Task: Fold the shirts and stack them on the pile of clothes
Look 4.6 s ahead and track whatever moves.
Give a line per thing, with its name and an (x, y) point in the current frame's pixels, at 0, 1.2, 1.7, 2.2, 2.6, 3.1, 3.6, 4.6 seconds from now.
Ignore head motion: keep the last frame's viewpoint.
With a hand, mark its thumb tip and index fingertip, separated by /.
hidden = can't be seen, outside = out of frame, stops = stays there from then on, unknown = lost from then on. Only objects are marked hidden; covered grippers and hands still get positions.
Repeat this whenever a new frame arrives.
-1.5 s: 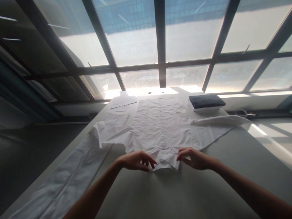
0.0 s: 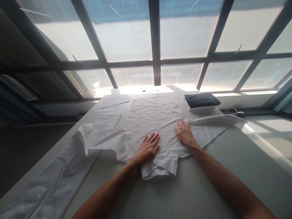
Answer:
left hand: (159, 146)/(161, 137) (160, 138)/(163, 129) (162, 138)/(164, 130) (152, 134)/(152, 126) (144, 132)/(143, 126) (155, 136)/(154, 127) unknown
right hand: (175, 128)/(177, 121) (164, 136)/(162, 128) (164, 135)/(164, 127) unknown

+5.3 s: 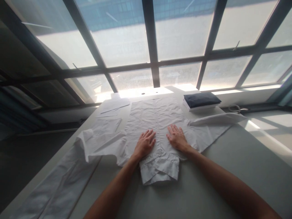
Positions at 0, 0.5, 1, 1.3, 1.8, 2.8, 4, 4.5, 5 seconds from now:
left hand: (155, 140)/(156, 133) (153, 140)/(155, 133) (154, 141)/(155, 133) (145, 139)/(144, 131) (149, 139)/(147, 131) (158, 142)/(157, 133) (144, 136)/(141, 130) (159, 144)/(160, 134) (158, 143)/(159, 134)

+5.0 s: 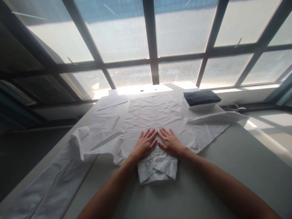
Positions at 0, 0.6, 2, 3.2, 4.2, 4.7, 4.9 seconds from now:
white long-sleeved shirt: (156, 130) (156, 130) (157, 137) stops
left hand: (157, 141)/(158, 132) (144, 136)/(143, 128) (149, 142)/(145, 134) (154, 134)/(155, 127) stops
right hand: (158, 142)/(157, 132) (171, 130)/(171, 122) (174, 138)/(174, 129) (160, 134)/(158, 126) (165, 128)/(166, 121) (171, 119)/(174, 113) (173, 118)/(176, 113)

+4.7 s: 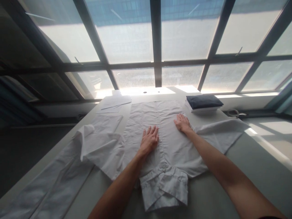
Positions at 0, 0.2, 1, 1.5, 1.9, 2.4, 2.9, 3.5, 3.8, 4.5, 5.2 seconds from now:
white long-sleeved shirt: (161, 137) (160, 138) (161, 138) (161, 138) (160, 138) (160, 139) (164, 145) (161, 143) (161, 144) (163, 148) (163, 148)
left hand: (157, 135)/(158, 128) (157, 135)/(158, 128) (157, 135)/(158, 128) (159, 136)/(159, 128) (148, 131)/(146, 124) (142, 132)/(139, 126) (159, 137)/(158, 128) (139, 123)/(137, 118) (151, 124)/(149, 119) (163, 133)/(161, 125) (163, 133)/(160, 125)
right hand: (174, 120)/(177, 115) (175, 120)/(178, 115) (165, 127)/(166, 121) (168, 126)/(169, 120) (168, 126)/(169, 120) (169, 128)/(170, 121) unknown

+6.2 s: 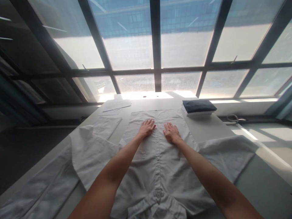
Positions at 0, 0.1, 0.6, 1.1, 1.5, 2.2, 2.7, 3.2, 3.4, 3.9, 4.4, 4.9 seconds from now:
white long-sleeved shirt: (158, 152) (158, 152) (158, 151) (159, 151) (158, 150) (158, 147) (158, 148) (158, 143) (158, 137) stops
right hand: (164, 131)/(165, 124) (164, 131)/(165, 124) (163, 129)/(164, 123) (168, 116)/(169, 113) (160, 116)/(159, 112) (163, 119)/(164, 114) (173, 145)/(172, 135) (173, 140)/(174, 132) (171, 134)/(173, 127) (171, 143)/(171, 135) (177, 147)/(176, 138) (218, 130)/(217, 125)

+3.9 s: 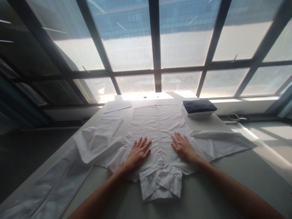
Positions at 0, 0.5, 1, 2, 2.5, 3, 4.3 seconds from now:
left hand: (149, 150)/(151, 141) (166, 150)/(166, 141) stops
right hand: (172, 144)/(171, 135) (177, 148)/(176, 139) (218, 131)/(217, 125) (213, 124)/(212, 124) (209, 131)/(210, 129) (205, 135)/(208, 136) (193, 130)/(189, 129)

